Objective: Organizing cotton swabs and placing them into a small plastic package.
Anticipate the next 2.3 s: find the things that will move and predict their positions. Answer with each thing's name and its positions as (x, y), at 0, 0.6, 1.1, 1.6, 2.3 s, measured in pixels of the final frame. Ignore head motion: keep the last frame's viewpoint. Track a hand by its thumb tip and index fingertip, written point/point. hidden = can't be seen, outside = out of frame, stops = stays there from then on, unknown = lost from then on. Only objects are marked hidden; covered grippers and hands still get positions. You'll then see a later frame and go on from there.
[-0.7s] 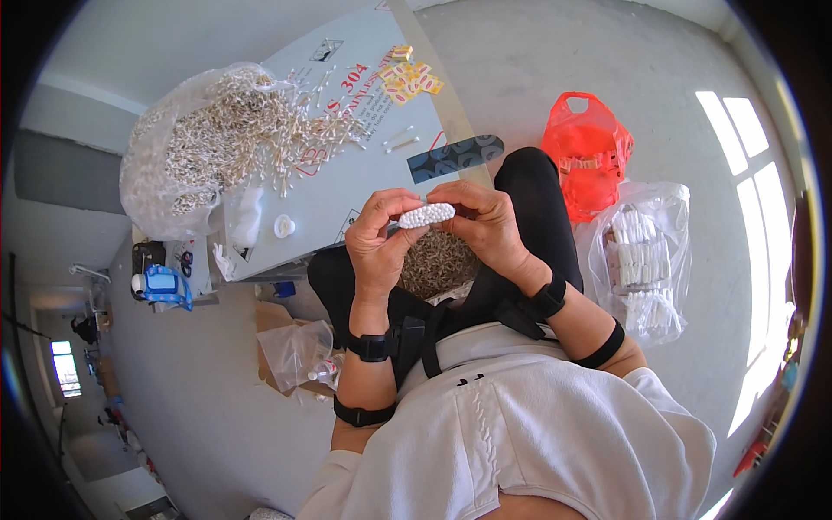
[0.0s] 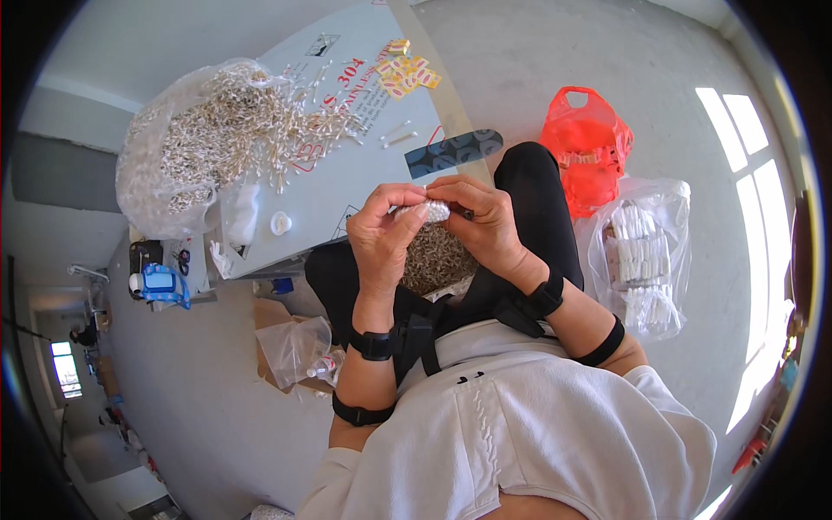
left hand: (425, 209)/(421, 202) (428, 218)/(424, 203) (428, 220)/(421, 196) (414, 215)/(408, 195) (437, 227)/(435, 199)
right hand: (440, 218)/(430, 194) (443, 216)/(433, 192) (440, 217)/(432, 199) (436, 213)/(435, 199) (443, 199)/(433, 195)

